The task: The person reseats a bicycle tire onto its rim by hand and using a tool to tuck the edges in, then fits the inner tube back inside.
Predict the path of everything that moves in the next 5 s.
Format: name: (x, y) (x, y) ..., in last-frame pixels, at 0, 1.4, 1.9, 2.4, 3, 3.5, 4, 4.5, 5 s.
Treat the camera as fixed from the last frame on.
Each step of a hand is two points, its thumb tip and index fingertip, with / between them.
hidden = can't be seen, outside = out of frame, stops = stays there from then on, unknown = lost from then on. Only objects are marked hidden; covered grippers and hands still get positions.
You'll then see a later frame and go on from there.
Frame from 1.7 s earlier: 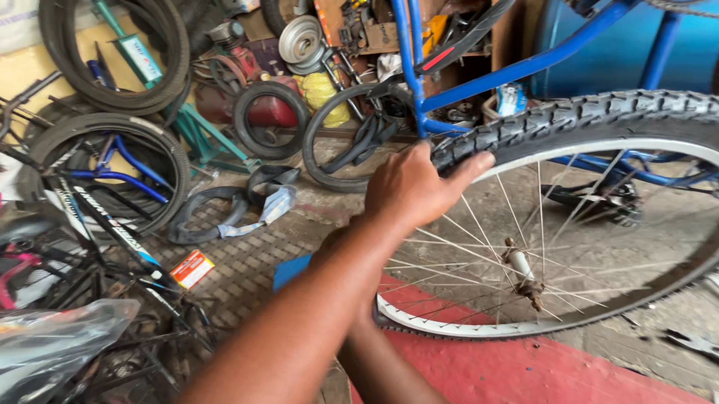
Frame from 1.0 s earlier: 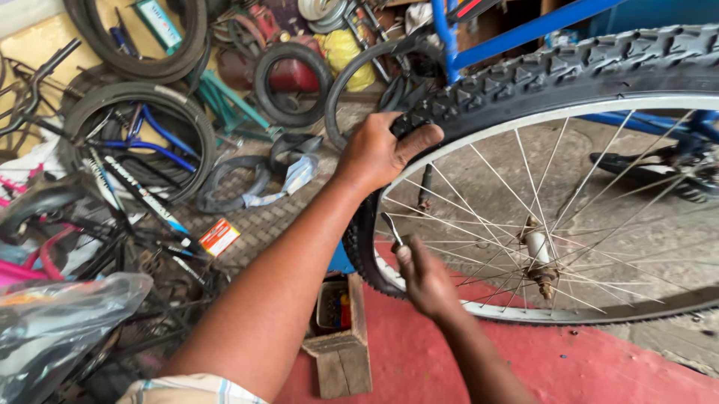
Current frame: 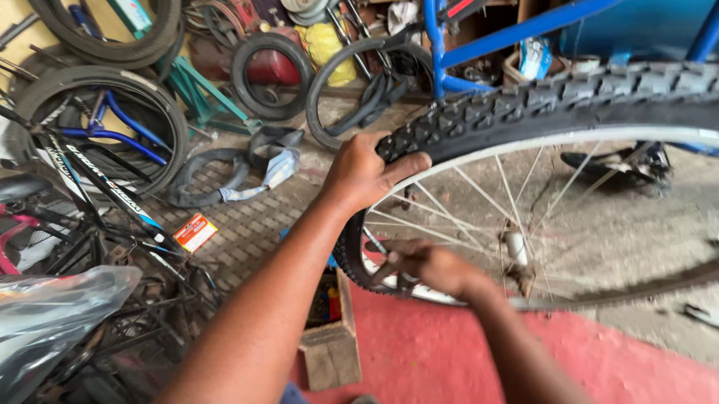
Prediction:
bicycle wheel with knobby black tire: (528, 219) (513, 183) (511, 192) (513, 195) (507, 195) (509, 198) (506, 199) (504, 206) (499, 188)
metal tire lever: (379, 246) hidden (396, 231) (377, 227) (382, 222) (376, 245) (342, 250) (369, 244) (391, 240)
left hand: (432, 162)/(402, 160) (424, 142)/(378, 120) (393, 176)/(355, 144) (389, 189)/(368, 152) (373, 195)/(347, 151) (368, 208)/(352, 158) (370, 217)/(367, 160) (394, 166)/(376, 176) (389, 154)/(362, 146)
right hand: (388, 254)/(374, 245) (351, 263)/(354, 248) (390, 245)/(382, 248) (375, 237)/(370, 252) (394, 233)/(393, 231) (390, 250)/(378, 251) (334, 264)/(324, 268) (295, 273)/(302, 261) (384, 254)/(379, 255)

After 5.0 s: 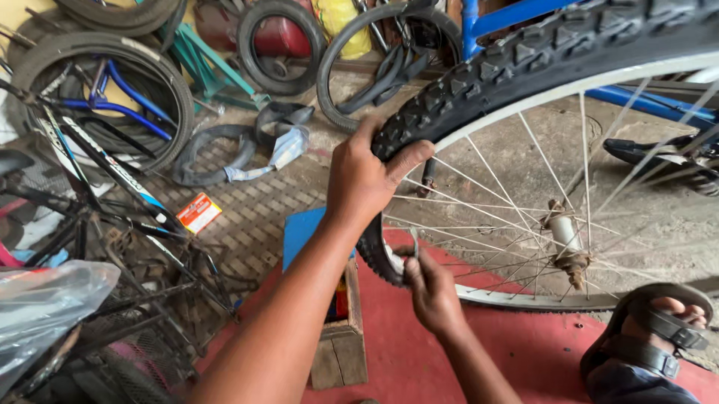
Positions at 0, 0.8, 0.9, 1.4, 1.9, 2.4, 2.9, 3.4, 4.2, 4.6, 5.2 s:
bicycle wheel with knobby black tire: (562, 196) (523, 187) (527, 188) (533, 185) (537, 186) (540, 186) (556, 187) (554, 185) (567, 190) (578, 172) (628, 212)
metal tire lever: (415, 245) (389, 227) (388, 227) (372, 259) (353, 261) (398, 299) (420, 260) (416, 256) (394, 282) (421, 322) (459, 377)
left hand: (430, 152)/(393, 140) (399, 151)/(378, 157) (400, 151)/(378, 157) (392, 152)/(382, 157) (400, 159)/(388, 163) (417, 157)/(397, 151) (416, 206)/(400, 169) (427, 202)/(412, 159) (456, 187)/(423, 157) (461, 182)/(422, 163) (464, 224)/(442, 172)
right hand: (406, 260)/(399, 261) (397, 232)/(396, 230) (395, 235)/(398, 236) (368, 265)/(358, 268) (338, 268)/(329, 253) (392, 298)/(385, 284) (419, 270)/(422, 280) (420, 264)/(424, 265) (376, 300)/(365, 307) (428, 350)/(427, 343) (602, 134)/(625, 4)

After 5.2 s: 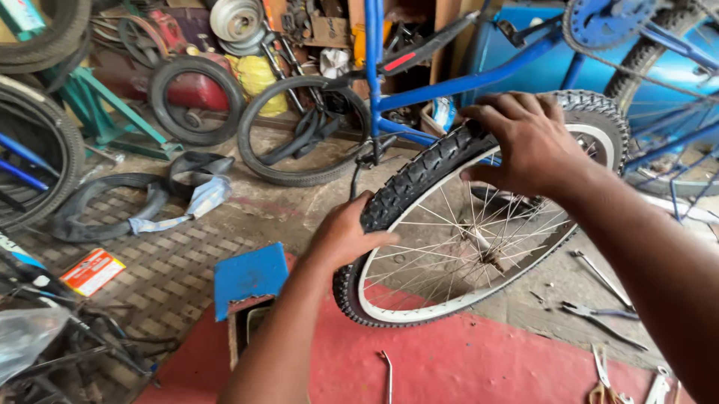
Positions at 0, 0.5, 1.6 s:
bicycle wheel with knobby black tire: (481, 215) (476, 204) (470, 192)
left hand: (391, 235)/(372, 201) (380, 195)/(363, 157) (370, 168)/(343, 136)
right hand: (462, 172)/(462, 106) (526, 154)/(553, 107) (559, 156)/(609, 131)

